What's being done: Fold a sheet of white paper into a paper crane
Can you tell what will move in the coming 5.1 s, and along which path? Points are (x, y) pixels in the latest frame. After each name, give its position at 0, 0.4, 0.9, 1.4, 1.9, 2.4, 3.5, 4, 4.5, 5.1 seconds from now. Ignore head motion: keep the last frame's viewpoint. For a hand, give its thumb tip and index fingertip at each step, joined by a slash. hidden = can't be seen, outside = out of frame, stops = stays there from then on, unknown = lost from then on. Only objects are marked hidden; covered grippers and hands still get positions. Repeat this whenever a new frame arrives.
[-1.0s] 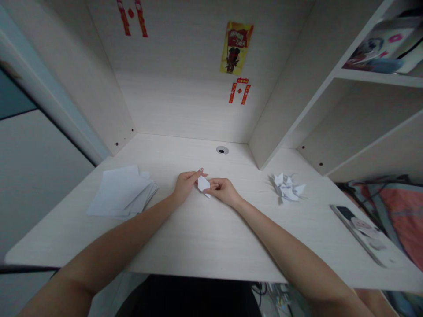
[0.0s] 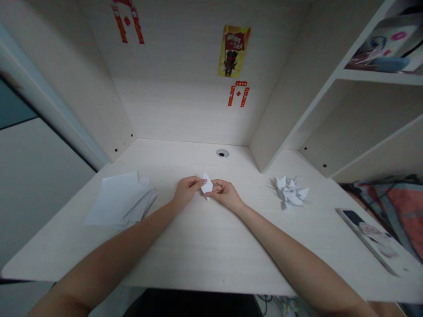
left hand: (207, 181)/(205, 188) (207, 181)/(206, 187) (209, 183)/(210, 187) (208, 183)/(209, 188) (210, 185)/(211, 181) (207, 181)/(207, 183) (208, 185)/(210, 181) (210, 186)/(211, 185) (209, 184)/(209, 183) (208, 183)/(208, 179)
right hand: (206, 194)/(207, 188) (207, 190)/(211, 195) (210, 187)/(209, 192) (209, 187)/(207, 192) (214, 181)/(217, 180) (213, 185)/(221, 177) (212, 187)/(212, 183) (213, 185)/(213, 185) (213, 184)/(213, 183) (214, 183)/(213, 178)

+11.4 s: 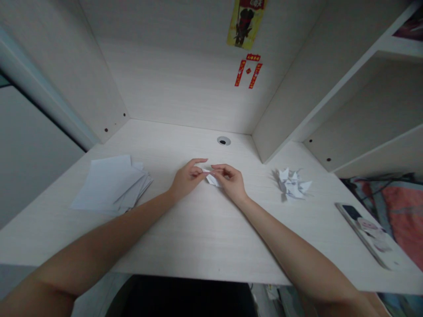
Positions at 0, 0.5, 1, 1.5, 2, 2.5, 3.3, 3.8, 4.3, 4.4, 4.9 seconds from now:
folded white paper: (210, 175) (210, 170) (206, 170) (208, 170) (207, 170) stops
left hand: (208, 174)/(207, 162) (208, 171)/(207, 162) (210, 177)/(209, 167) (208, 175)/(209, 167) (208, 174)/(208, 168) (208, 173)/(207, 171) (210, 174)/(208, 168) stops

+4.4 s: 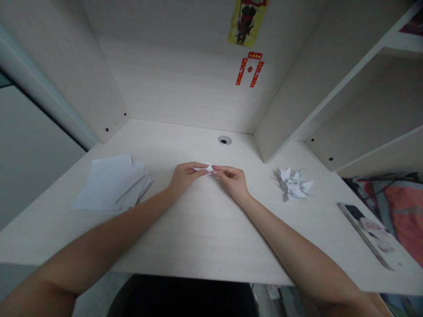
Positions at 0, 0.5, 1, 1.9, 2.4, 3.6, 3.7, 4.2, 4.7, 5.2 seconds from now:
right hand: (214, 173)/(213, 168) (216, 170)/(215, 165) (214, 171)/(214, 166) (214, 172)/(213, 167) (214, 172)/(213, 167) (216, 170)/(217, 165) (217, 170)/(218, 163) (217, 170)/(217, 164) (222, 166)/(218, 161) (215, 171)/(214, 167)

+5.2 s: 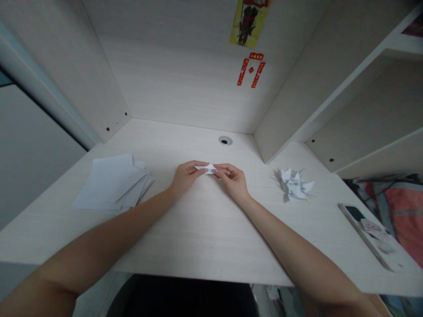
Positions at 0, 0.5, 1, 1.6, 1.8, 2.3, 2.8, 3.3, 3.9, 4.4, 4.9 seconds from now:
left hand: (209, 171)/(209, 165) (210, 173)/(204, 156) (210, 172)/(205, 159) (209, 172)/(201, 154) (206, 170)/(205, 165) (206, 170)/(203, 171) (206, 170)/(203, 171) (206, 168)/(201, 167) (208, 170)/(207, 173) (209, 171)/(209, 175) (209, 171)/(206, 177)
right hand: (216, 171)/(214, 167) (213, 174)/(211, 171) (211, 175)/(209, 178) (213, 174)/(212, 176) stops

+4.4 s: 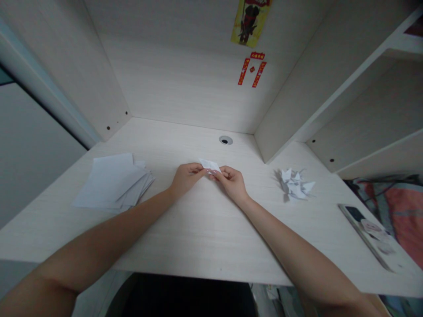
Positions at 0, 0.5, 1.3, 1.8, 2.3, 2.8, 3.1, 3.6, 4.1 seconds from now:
left hand: (210, 170)/(209, 174) (209, 171)/(206, 176) (210, 170)/(210, 172) (209, 170)/(209, 172) (211, 172)/(210, 171) (210, 170)/(209, 171) (208, 168)/(207, 168) (210, 172)/(210, 159) (207, 170)/(211, 166)
right hand: (214, 172)/(213, 176) (215, 171)/(213, 176) (211, 175)/(208, 177) (211, 175)/(209, 178) (210, 176)/(209, 180) (210, 176)/(207, 179) (211, 176)/(207, 174) (218, 172)/(214, 163) (214, 173)/(214, 168)

